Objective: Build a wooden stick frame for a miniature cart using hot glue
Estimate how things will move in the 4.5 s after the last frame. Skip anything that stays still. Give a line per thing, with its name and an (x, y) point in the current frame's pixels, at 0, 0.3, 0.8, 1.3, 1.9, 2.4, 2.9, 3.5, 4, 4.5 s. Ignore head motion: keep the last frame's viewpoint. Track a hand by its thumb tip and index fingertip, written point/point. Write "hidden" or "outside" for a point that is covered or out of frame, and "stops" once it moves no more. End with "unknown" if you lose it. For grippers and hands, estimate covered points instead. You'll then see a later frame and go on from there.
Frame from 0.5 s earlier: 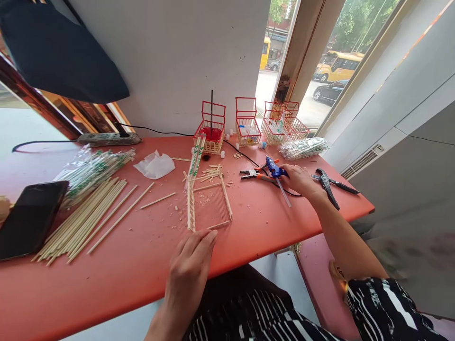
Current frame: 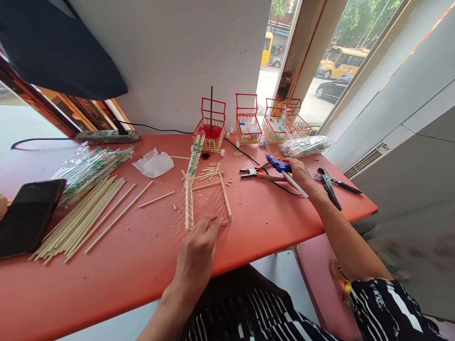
blue hot glue gun: (278, 165) (300, 164) (273, 217) (259, 218) (257, 216) (257, 217) (257, 217) (257, 216) (257, 217) (256, 225)
right hand: (285, 172)/(281, 162) (297, 175)/(296, 174) (277, 228)/(268, 227) (265, 229)/(263, 232) (263, 228)/(265, 235) (263, 227)/(268, 236) (264, 228)/(266, 235) (264, 228)/(263, 231) (264, 228)/(263, 233) (263, 236)/(264, 240)

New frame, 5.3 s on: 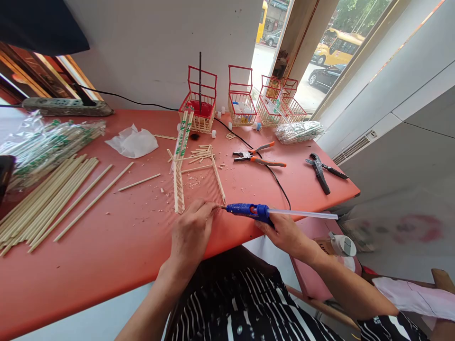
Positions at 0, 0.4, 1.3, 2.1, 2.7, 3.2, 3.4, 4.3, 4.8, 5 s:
blue hot glue gun: (250, 211) (252, 209) (253, 208) (253, 210) (253, 209) (252, 212) (252, 210) (253, 208) (270, 174) (276, 152)
right hand: (256, 220)/(257, 222) (257, 219)/(255, 215) (257, 217)/(255, 215) (259, 219)/(260, 219) (258, 217)/(260, 219) (259, 221)/(262, 222) (258, 219)/(260, 220) (259, 216)/(260, 217) (276, 186)/(270, 167) (285, 160)/(278, 148)

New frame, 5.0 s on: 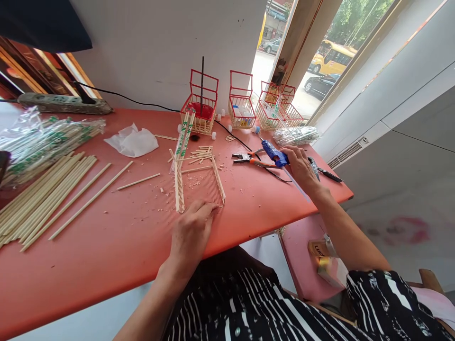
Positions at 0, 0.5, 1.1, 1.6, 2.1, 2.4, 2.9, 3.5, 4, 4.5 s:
right hand: (283, 162)/(277, 151) (283, 159)/(272, 151) (232, 198)/(234, 194) (222, 201)/(227, 203) stops

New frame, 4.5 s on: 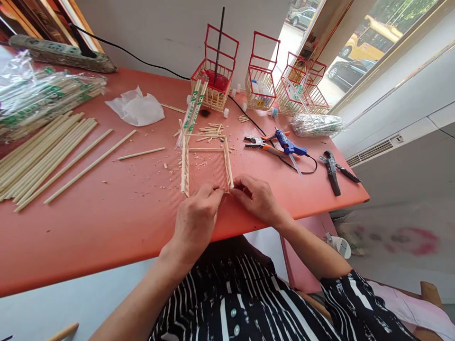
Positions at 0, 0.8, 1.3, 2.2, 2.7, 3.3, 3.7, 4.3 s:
short wooden stick: (226, 192) (208, 196) stops
left hand: (217, 195)/(225, 192) (184, 198)/(185, 196) (183, 195)/(186, 198) stops

